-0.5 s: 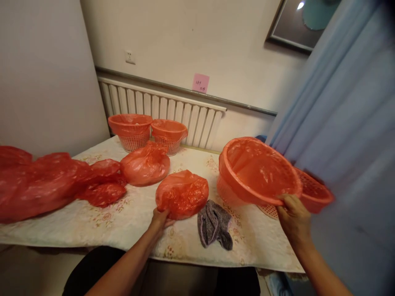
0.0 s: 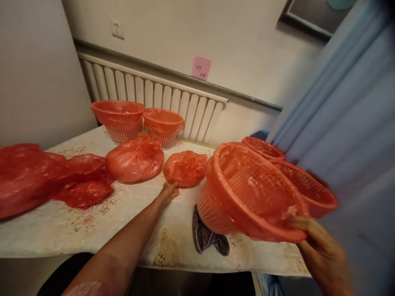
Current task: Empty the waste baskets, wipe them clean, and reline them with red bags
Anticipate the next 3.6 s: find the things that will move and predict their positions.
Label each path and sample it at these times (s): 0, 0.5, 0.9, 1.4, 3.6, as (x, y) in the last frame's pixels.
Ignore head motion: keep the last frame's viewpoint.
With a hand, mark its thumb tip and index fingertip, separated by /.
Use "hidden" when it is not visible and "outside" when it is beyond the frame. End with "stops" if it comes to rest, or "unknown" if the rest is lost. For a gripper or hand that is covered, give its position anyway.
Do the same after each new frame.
puffy red plastic bag: (181, 188) (194, 173) stops
pink plastic mesh waste basket: (247, 197) (167, 217) (159, 228) (157, 240) outside
thin red plastic bin liner: (256, 189) (168, 213) (167, 204) (164, 210) (161, 208)
right hand: (291, 230)/(288, 227) (212, 240)/(205, 241) (196, 247)/(206, 220) (201, 246)/(195, 236) (224, 213)/(224, 207)

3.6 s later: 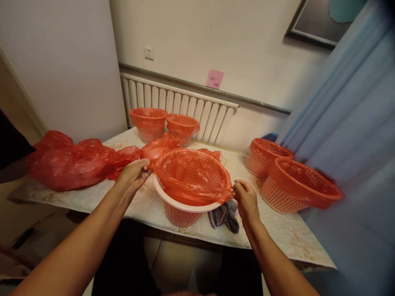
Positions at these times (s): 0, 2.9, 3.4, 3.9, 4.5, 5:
thin red plastic bin liner: (192, 176) (183, 128) (162, 137) (158, 138) (171, 139) (185, 144)
left hand: (152, 163)/(147, 161) (202, 148)/(202, 144) unknown
right hand: (235, 184)/(235, 182) (217, 146)/(218, 139) (186, 161)/(181, 154) (193, 156)/(186, 152) (185, 163)/(179, 156) (194, 152)/(191, 150)

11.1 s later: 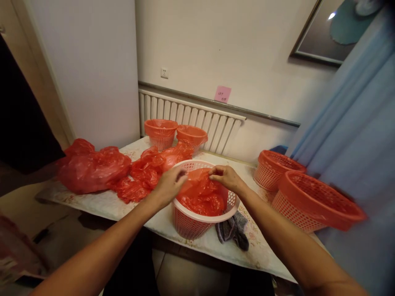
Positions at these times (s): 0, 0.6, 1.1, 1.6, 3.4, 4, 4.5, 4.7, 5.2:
puffy red plastic bag: (201, 193) (202, 183) (197, 187) (198, 186) hidden (197, 188) (200, 196) (200, 196) (201, 200)
left hand: (185, 178)/(185, 177) (184, 162)/(185, 159) (183, 161)/(185, 161) (180, 159)/(177, 160) unknown
right hand: (210, 178)/(210, 177) (226, 159)/(223, 153) unknown

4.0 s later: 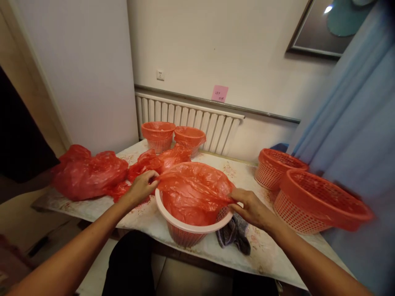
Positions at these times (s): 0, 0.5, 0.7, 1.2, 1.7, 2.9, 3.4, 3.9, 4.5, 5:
puffy red plastic bag: (194, 192) (197, 200) (197, 200) (198, 205) (200, 204) (126, 115) (126, 138) (125, 136) stops
pink plastic mesh waste basket: (192, 209) (192, 209) (192, 209) (192, 209) (197, 208) (122, 126) (127, 148) stops
left hand: (158, 181)/(160, 181) (150, 192)/(153, 189) (149, 198)/(154, 193) (156, 216)/(162, 215) (158, 224)/(163, 213) unknown
right hand: (227, 204)/(228, 207) (226, 235)/(223, 237) (223, 237)/(219, 239) (219, 241)/(211, 242) (231, 239)/(231, 228) (133, 127)/(134, 129) (134, 146)/(131, 142) (166, 157)/(161, 151) (256, 186)/(254, 183) (326, 205)/(322, 205)

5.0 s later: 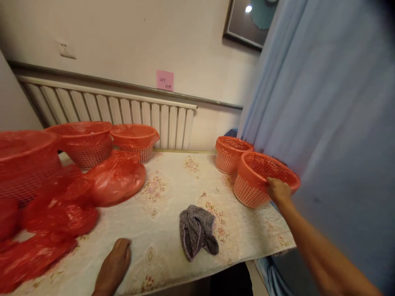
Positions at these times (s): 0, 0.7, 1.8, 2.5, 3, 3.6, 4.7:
pink plastic mesh waste basket: (260, 181) (168, 200) outside stops
thin red plastic bin liner: (268, 171) (181, 180) (141, 215) (139, 185) (96, 179) (111, 214) (134, 212)
left hand: (129, 247)/(132, 246) (115, 245)/(121, 246) (91, 236)/(92, 244) (135, 233)/(135, 202) (101, 190)/(101, 187) (90, 207)/(94, 199) (76, 242)/(84, 203)
right hand: (270, 183)/(267, 184) (193, 213)/(196, 221) (161, 216)/(168, 229) (134, 111)/(137, 127) (122, 205)/(125, 187) outside/(62, 271) unknown

